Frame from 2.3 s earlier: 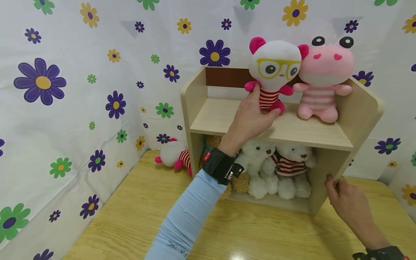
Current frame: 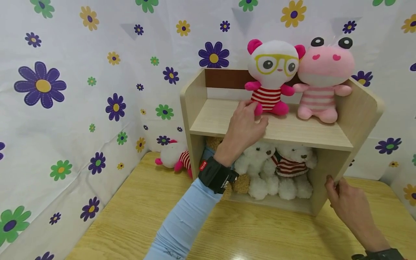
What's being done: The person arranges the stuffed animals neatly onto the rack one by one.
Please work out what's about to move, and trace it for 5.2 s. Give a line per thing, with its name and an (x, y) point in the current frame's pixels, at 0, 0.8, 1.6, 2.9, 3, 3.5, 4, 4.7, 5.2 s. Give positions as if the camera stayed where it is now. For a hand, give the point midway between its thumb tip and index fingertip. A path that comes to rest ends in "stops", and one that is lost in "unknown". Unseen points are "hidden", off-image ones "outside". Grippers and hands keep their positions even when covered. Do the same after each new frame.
panda plush with yellow glasses: (177, 157) (177, 157) (177, 157) (177, 157) (177, 157) (177, 157) (174, 153) (170, 159) (161, 166)
left hand: (253, 117) (256, 116) (234, 179) (185, 184) (181, 183) (172, 169) (182, 157) (170, 163) (152, 172)

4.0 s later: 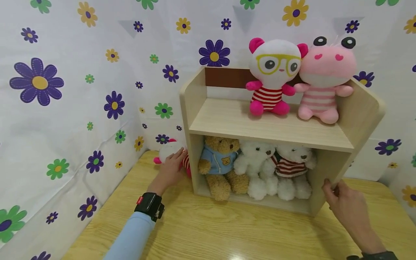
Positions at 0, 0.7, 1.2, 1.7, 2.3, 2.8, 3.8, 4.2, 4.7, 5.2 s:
panda plush with yellow glasses: (174, 152) (169, 159) (160, 166) (162, 169) (164, 174) (163, 174) (157, 163) (141, 147) (149, 141) (187, 126)
left hand: (182, 156) (169, 162) (151, 172) unknown

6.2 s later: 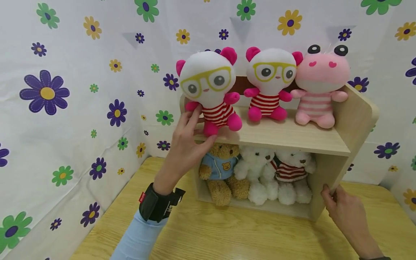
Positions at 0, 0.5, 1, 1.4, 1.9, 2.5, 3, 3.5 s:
panda plush with yellow glasses: (212, 92) (219, 87) (220, 84) (222, 83) stops
left hand: (203, 121) (208, 111) (206, 106) (207, 104) (211, 104) (222, 124) (215, 163) (200, 185)

